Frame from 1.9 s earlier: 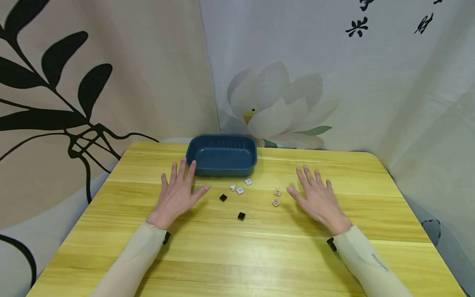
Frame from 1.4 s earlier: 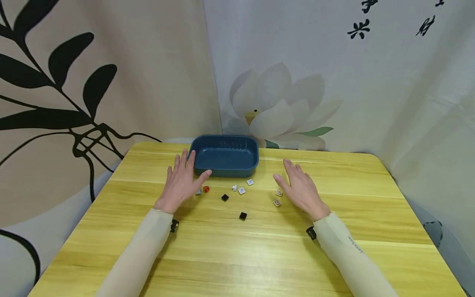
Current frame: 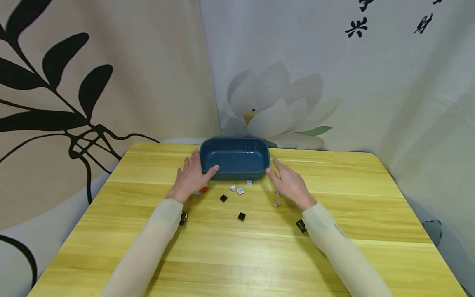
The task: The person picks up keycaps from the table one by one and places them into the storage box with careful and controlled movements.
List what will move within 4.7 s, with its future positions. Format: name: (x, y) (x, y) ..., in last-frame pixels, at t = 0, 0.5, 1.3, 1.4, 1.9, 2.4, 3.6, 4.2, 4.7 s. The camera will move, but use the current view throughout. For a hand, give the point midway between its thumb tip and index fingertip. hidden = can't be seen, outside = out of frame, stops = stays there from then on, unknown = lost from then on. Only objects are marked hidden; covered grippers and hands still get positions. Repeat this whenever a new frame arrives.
pink keycap: (278, 192) hidden hidden hidden (284, 191) (270, 172) hidden hidden (258, 163)
right hand: (266, 163) (268, 188) (277, 201) (279, 200) (277, 192) (262, 174) (247, 162) (247, 162) (242, 180)

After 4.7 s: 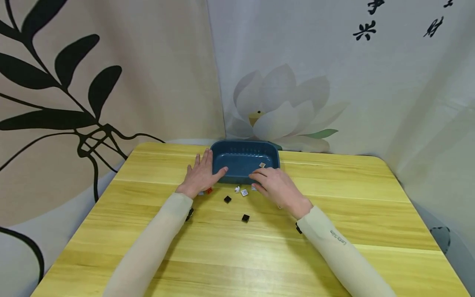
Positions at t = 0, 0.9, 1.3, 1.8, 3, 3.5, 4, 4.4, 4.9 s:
white keycap: (254, 187) (263, 193) hidden hidden hidden (276, 187) (274, 174) (266, 164) (262, 164)
right hand: (247, 181) (253, 201) (255, 199) (255, 200) (265, 194) (268, 185) (267, 175) (259, 165) (254, 165)

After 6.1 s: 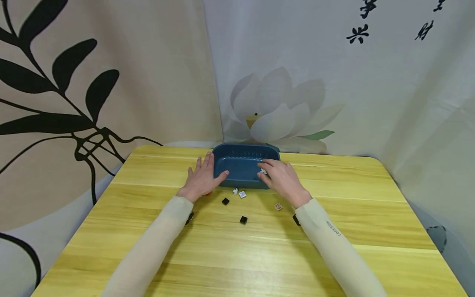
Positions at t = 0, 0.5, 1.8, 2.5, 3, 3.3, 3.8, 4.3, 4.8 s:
pink keycap: (278, 207) (278, 207) (278, 207) (277, 207) (279, 206) (281, 205) (281, 194) (278, 181) (272, 170)
right hand: (254, 171) (260, 181) (269, 205) (273, 209) (275, 208) (276, 205) (274, 194) (270, 182) (264, 170)

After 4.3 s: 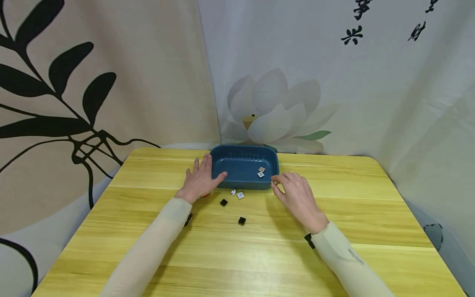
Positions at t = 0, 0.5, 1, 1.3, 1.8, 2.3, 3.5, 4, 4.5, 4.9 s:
pink keycap: (275, 181) (270, 170) hidden hidden hidden (261, 178) stops
black keycap: (242, 221) (242, 221) (242, 221) (242, 221) (242, 221) (242, 221) hidden (244, 222) (256, 212) (262, 200)
right hand: (267, 183) (261, 170) (257, 169) (255, 172) (253, 171) (242, 190) (234, 225) (240, 223) (249, 212) (255, 202)

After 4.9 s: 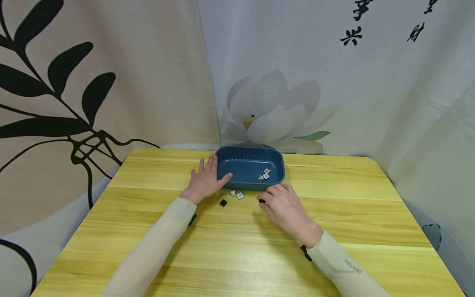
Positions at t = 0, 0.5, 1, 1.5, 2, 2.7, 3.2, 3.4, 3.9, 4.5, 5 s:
black keycap: (262, 200) (272, 183) (274, 171) hidden hidden hidden hidden hidden hidden hidden hidden
right hand: (255, 202) (264, 185) (265, 173) (262, 172) (261, 174) (274, 164) stops

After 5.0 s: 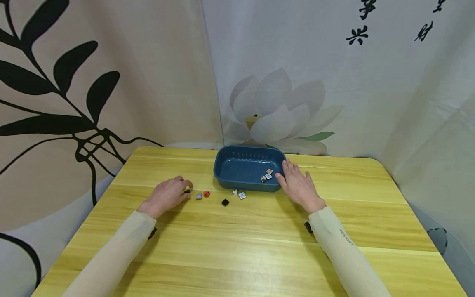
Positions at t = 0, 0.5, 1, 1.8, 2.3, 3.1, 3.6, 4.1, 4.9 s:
black keycap: (187, 191) (186, 192) (192, 184) (216, 172) (233, 167) (241, 169) (241, 175) stops
left hand: (187, 192) (186, 194) (189, 185) (214, 172) (230, 169) (237, 170) (237, 167) (224, 162) (210, 176)

